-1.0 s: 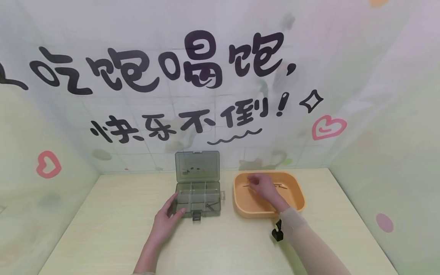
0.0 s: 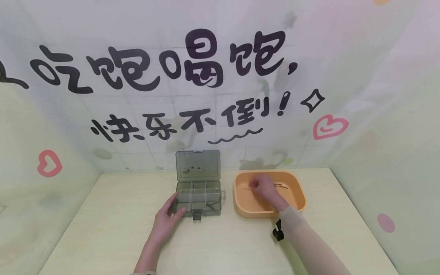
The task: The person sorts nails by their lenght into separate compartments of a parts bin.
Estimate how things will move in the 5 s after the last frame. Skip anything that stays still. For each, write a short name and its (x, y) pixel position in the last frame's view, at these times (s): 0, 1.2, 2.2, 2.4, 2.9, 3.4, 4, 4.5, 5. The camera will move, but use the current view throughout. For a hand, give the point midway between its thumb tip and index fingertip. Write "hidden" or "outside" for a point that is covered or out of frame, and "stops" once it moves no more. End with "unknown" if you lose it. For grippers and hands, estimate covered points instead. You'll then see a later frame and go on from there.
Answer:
long dark nail: (248, 188) (249, 187) (243, 184) (241, 184) (233, 184) (222, 188) (213, 193) (210, 195) (209, 196)
right hand: (246, 188) (246, 188) (240, 186) (237, 185) (230, 186) (220, 190) (210, 193) (207, 194) (207, 195)

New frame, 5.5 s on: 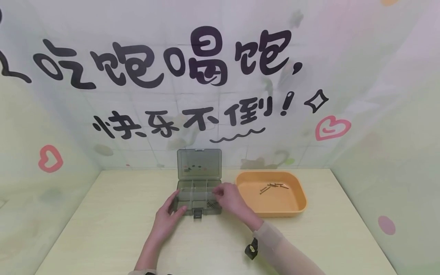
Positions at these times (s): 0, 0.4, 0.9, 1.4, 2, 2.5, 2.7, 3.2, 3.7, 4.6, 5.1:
right hand: (208, 194) (211, 193) (226, 188) (243, 188) (260, 188) (263, 187) (264, 187) (262, 189) (261, 193) stops

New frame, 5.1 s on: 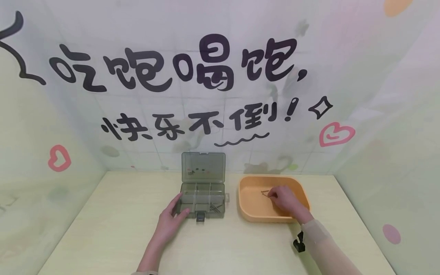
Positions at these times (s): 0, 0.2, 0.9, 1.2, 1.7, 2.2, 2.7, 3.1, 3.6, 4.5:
long dark nail: (266, 196) (266, 195) (264, 191) (261, 188) (249, 188) (238, 188) (224, 192) (218, 195) (215, 199) (214, 206)
right hand: (263, 197) (263, 197) (262, 194) (258, 192) (246, 191) (234, 191) (223, 194) (216, 196) (212, 199) (212, 199)

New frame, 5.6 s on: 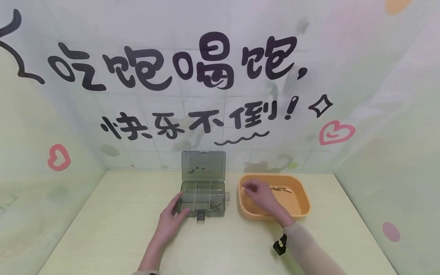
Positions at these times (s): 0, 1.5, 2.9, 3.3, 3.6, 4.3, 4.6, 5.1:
short dark nail: (264, 189) (264, 189) (264, 190) (263, 190) (262, 190) (260, 187) (258, 186) (250, 188)
right hand: (237, 188) (256, 185) (259, 192) (258, 191) (257, 190) (256, 187) (253, 187) (245, 188)

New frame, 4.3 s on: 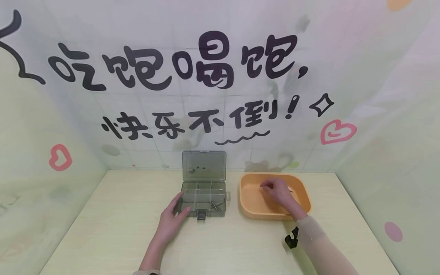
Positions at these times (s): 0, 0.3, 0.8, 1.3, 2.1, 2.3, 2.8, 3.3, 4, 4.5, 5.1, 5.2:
short dark nail: (261, 186) (259, 186) (250, 188) (232, 190) (208, 200) (205, 200) (200, 201) hidden hidden hidden hidden hidden
right hand: (256, 187) (254, 186) (246, 188) (229, 191) (204, 200) (200, 202) (195, 201) (198, 201) (208, 203) (228, 190) (254, 186) (256, 186)

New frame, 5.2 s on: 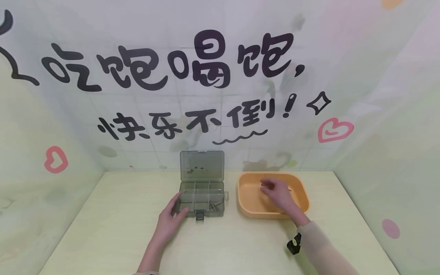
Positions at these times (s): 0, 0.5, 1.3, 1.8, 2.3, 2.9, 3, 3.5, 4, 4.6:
short dark nail: hidden hidden (272, 187) (272, 187) (272, 188) (270, 188) (270, 188) (264, 185) (252, 183) (227, 186)
right hand: (255, 185) (263, 183) (267, 187) (267, 188) (267, 190) (265, 190) (264, 189) (259, 187) (247, 185) (224, 188)

